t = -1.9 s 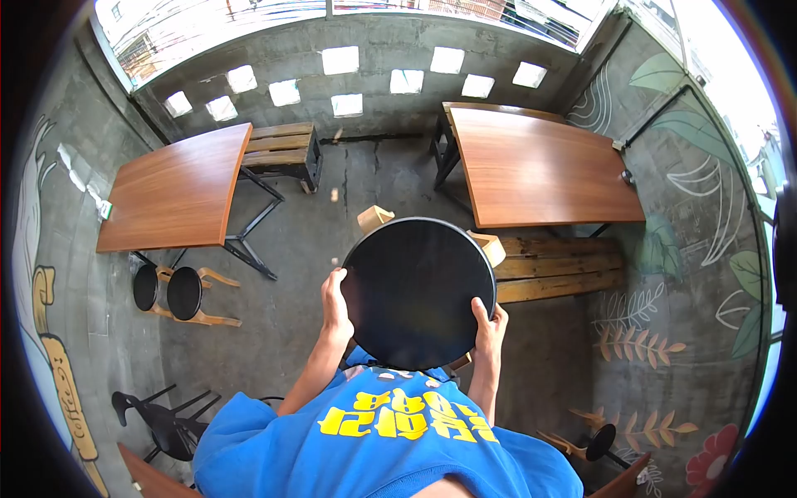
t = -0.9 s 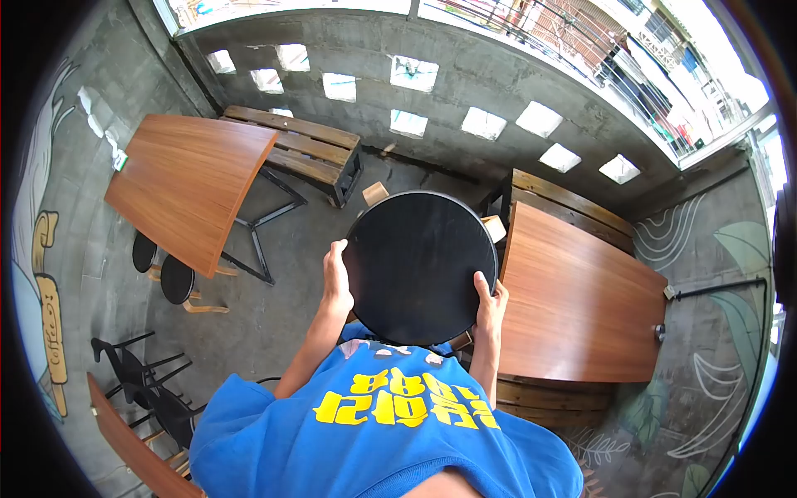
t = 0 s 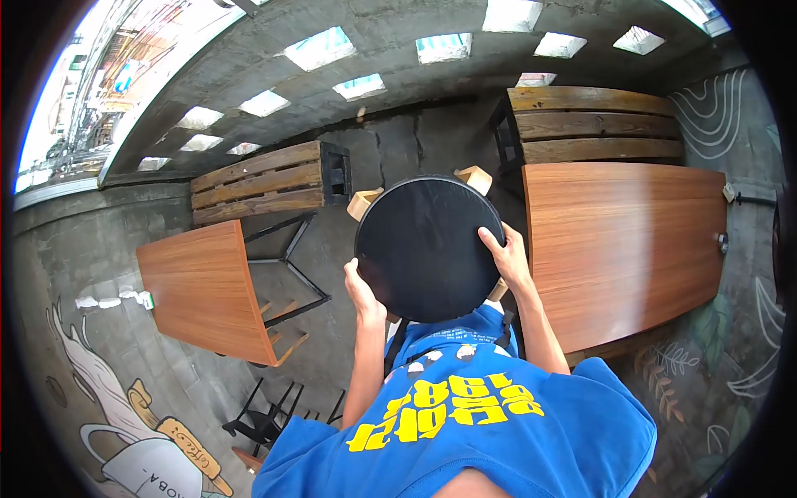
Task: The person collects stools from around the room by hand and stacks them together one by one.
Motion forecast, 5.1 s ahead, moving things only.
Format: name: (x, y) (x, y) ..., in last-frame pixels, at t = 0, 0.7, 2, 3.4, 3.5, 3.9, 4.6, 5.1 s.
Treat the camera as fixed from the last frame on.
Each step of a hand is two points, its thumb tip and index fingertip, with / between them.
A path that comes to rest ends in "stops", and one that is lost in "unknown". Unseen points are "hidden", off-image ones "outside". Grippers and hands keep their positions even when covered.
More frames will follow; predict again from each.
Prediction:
black round stool with wooden legs: (430, 249) (410, 220) (391, 181) hidden hidden hidden hidden hidden
left hand: (352, 259)/(365, 253) (367, 216)/(371, 224) (365, 203)/(362, 202) (548, 438)/(546, 439) (534, 475)/(532, 474) outside outside outside
right hand: (481, 228)/(481, 227) (438, 215)/(447, 219) (423, 184)/(427, 181) (497, 497)/(501, 491) outside outside outside outside

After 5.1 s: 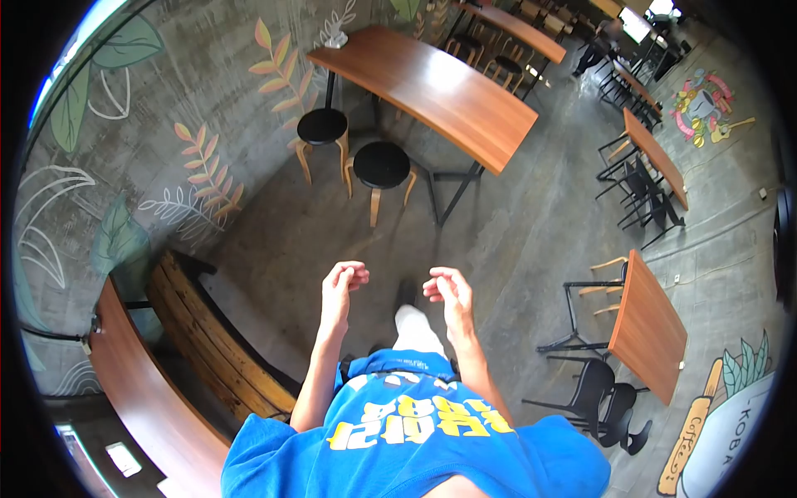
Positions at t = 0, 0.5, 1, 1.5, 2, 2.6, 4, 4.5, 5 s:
black round stool with wooden legs: (381, 168) (381, 168) (381, 168) (381, 168) (381, 168) (381, 168) (368, 166) (371, 218) (395, 357)
left hand: (351, 268)/(362, 266) (352, 163)/(361, 164) (355, 120)/(362, 124) (333, 126)/(337, 130) (321, 183)/(324, 189) (341, 182)/(344, 186) (341, 178)/(343, 182) (359, 261)/(362, 262) (430, 416)/(430, 410)
right hand: (440, 277)/(432, 271) (451, 162)/(442, 160) (422, 123)/(418, 124) (402, 139)/(405, 139) (410, 168)/(412, 171) (401, 162)/(402, 166) (381, 134)/(381, 140) (366, 164)/(363, 171) (348, 306)/(342, 309)

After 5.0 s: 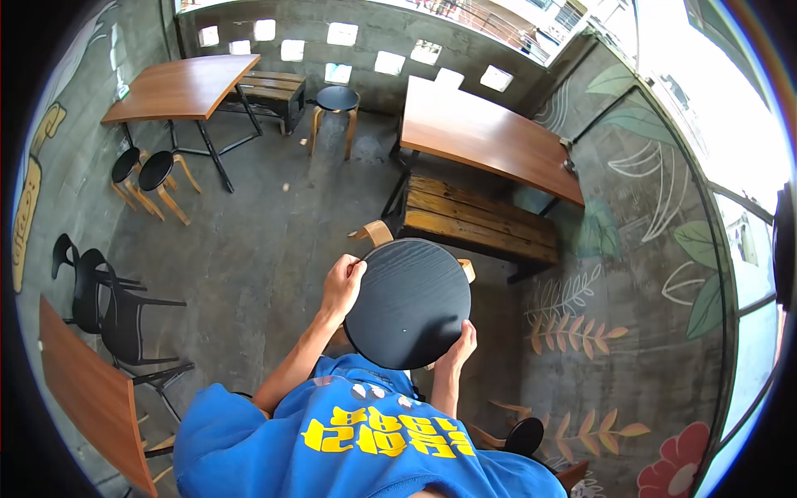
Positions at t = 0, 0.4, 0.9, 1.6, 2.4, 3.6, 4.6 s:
black round stool with wooden legs: (407, 304) (346, 216) (345, 125) (370, 85) (361, 49) (341, 70) (336, 87)
left hand: (363, 262)/(359, 267) (284, 196)/(287, 202) (294, 107)/(295, 114) (332, 64)/(332, 72) (332, 34)/(333, 40) (325, 67)/(322, 75) (320, 84)/(320, 90)
right hand: (467, 321)/(464, 317) (410, 205)/(406, 204) (397, 117)/(394, 119) (415, 87)/(410, 88) (397, 49)/(392, 51) (357, 59)/(357, 62) (349, 81)/(352, 81)

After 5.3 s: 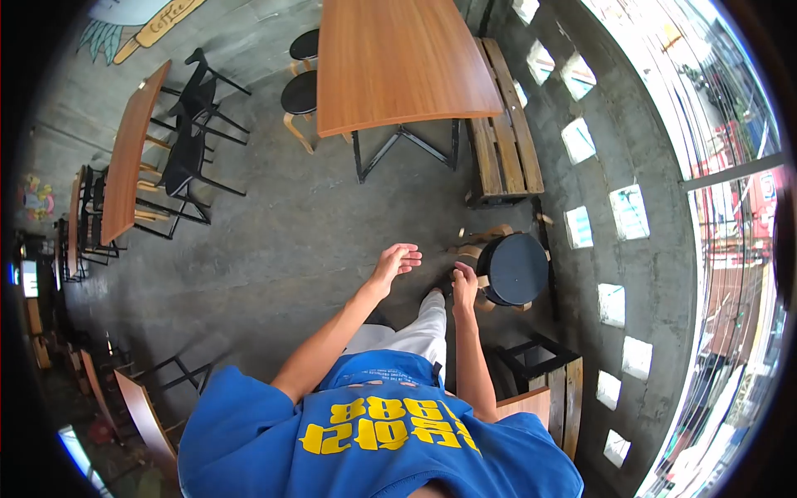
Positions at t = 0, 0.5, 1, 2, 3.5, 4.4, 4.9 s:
left hand: (404, 245)/(415, 246) (241, 290)/(253, 282) (163, 316)/(169, 306) (118, 325)/(118, 330) (169, 482)/(167, 478) outside outside
right hand: (457, 270)/(457, 261) (310, 287)/(306, 280) (197, 281)/(197, 281) (110, 288)/(113, 294) (147, 459)/(151, 461) (165, 483)/(168, 485) outside

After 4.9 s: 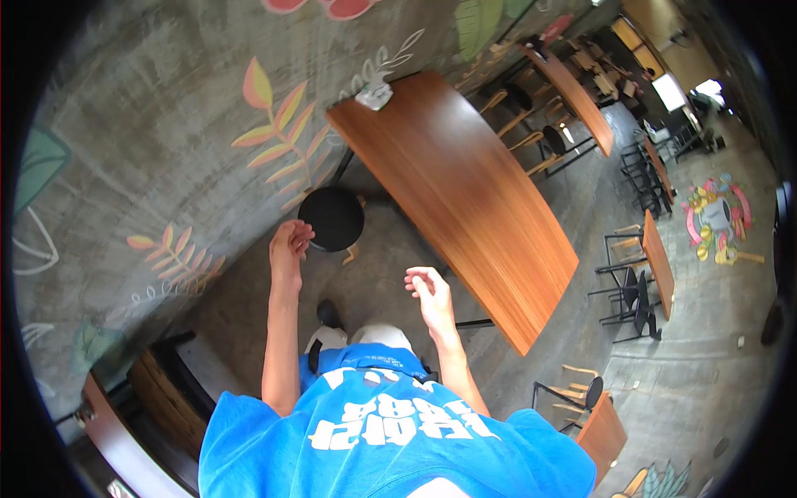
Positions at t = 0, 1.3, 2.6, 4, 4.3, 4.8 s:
black round stool with wooden legs: (331, 219) (330, 221) (336, 265) (380, 428) (381, 462) outside
left hand: (289, 223)/(301, 222) (314, 239)/(301, 232) (280, 264)/(289, 271) (366, 489)/(376, 484) outside outside
right hand: (414, 278)/(408, 271) (358, 216)/(361, 218) (389, 240)/(384, 247) (410, 402)/(411, 407) (397, 444)/(402, 446) outside

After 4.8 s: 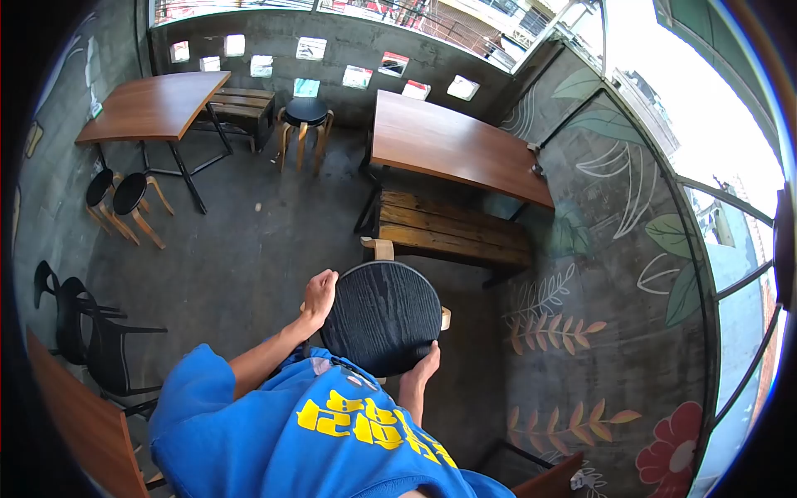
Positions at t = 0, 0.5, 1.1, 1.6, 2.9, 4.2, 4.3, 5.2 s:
black round stool with wooden legs: (381, 317) (273, 240) (289, 107) (323, 70) (297, 34) (314, 63) (314, 63) (323, 20)
left hand: (333, 272)/(327, 286) (238, 244)/(240, 261) (232, 165)/(235, 176) (265, 112)/(264, 120) (276, 56)/(273, 63) (294, 90)/(289, 98) (295, 89)/(288, 96) (273, 93)/(275, 97)
right hand: (438, 342)/(427, 342) (355, 258)/(349, 266) (334, 152)/(331, 160) (352, 133)/(342, 139) (335, 61)/(329, 66) (329, 91)/(333, 96) (328, 92)/(332, 98) (321, 20)/(319, 19)

